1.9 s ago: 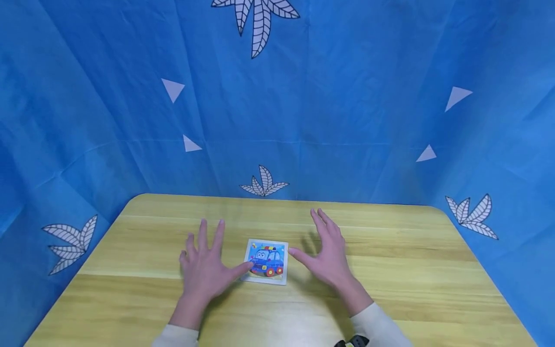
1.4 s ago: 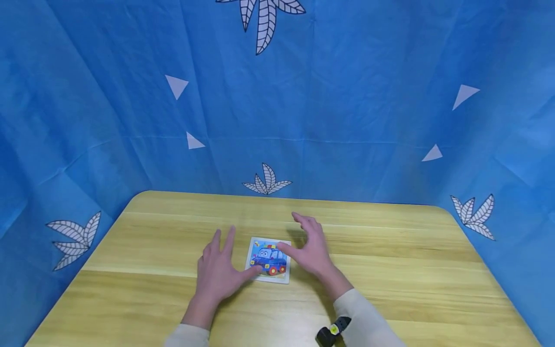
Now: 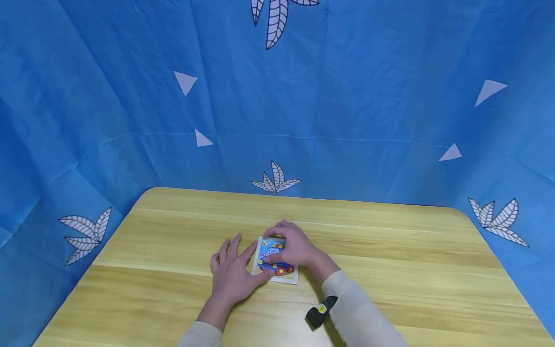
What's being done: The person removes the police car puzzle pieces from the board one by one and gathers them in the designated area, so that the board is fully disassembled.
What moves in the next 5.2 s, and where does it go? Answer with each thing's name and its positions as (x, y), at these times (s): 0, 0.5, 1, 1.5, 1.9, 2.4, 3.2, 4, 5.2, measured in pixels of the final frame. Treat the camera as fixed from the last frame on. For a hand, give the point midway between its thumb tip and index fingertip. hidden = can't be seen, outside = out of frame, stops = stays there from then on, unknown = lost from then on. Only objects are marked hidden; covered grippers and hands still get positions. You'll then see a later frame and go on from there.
sky-blue corner puzzle piece with yellow mark: (267, 244) (267, 244) (267, 244) (266, 244) (267, 244) (267, 244) (267, 244) (270, 244) (284, 243)
right hand: (266, 247) (266, 249) (269, 248) (269, 247) (269, 246) (270, 246) (271, 242) (269, 245) (289, 242)

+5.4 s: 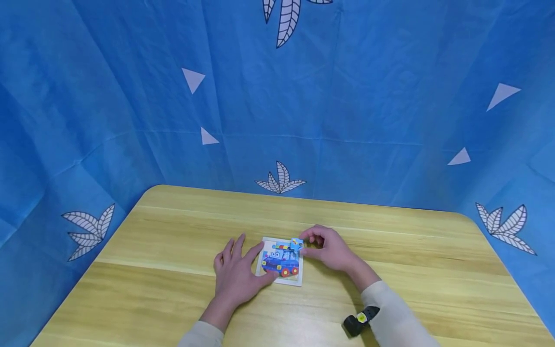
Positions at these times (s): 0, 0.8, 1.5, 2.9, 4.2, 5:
sky-blue corner puzzle piece with yellow mark: (297, 245) (319, 245) (317, 245) hidden (320, 243) (320, 243)
right hand: (301, 244) (323, 243) (321, 244) (292, 247) stops

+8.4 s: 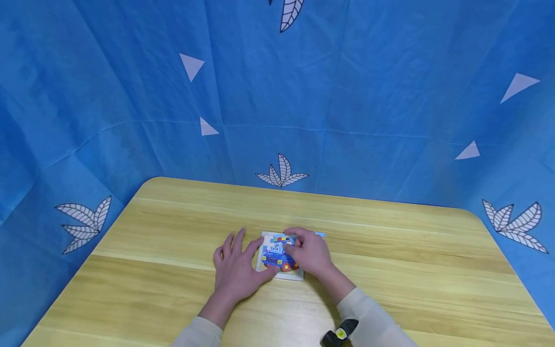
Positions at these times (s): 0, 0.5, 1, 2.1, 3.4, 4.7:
puzzle piece with police siren lights: (284, 239) (283, 238) (290, 247) (332, 249) (338, 241) (339, 241)
right hand: (285, 238) (285, 238) (294, 249) (336, 251) (342, 241) (297, 246)

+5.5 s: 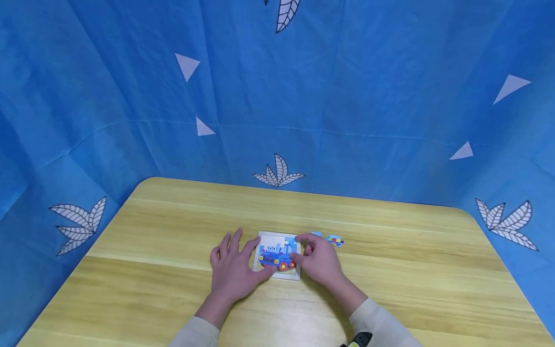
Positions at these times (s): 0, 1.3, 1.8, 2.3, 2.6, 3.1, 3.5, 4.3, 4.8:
sky-blue corner puzzle piece with clouds: (291, 243) (290, 241) (289, 240) (291, 238) (290, 238) (290, 237) (290, 237) (303, 251) (320, 256)
right hand: (294, 247) (295, 243) (291, 241) (292, 238) (293, 239) (292, 238) (293, 238) (306, 252) (323, 257)

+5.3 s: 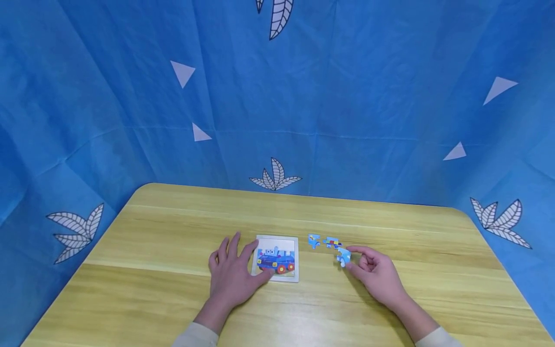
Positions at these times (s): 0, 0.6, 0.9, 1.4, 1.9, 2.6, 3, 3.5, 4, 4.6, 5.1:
sky-blue corner puzzle piece with clouds: (343, 256) (354, 245) stops
right hand: (346, 256) (356, 245) (354, 245) (354, 243) (357, 242) (345, 249) (327, 254) (307, 256) (290, 250) (277, 246) (272, 252)

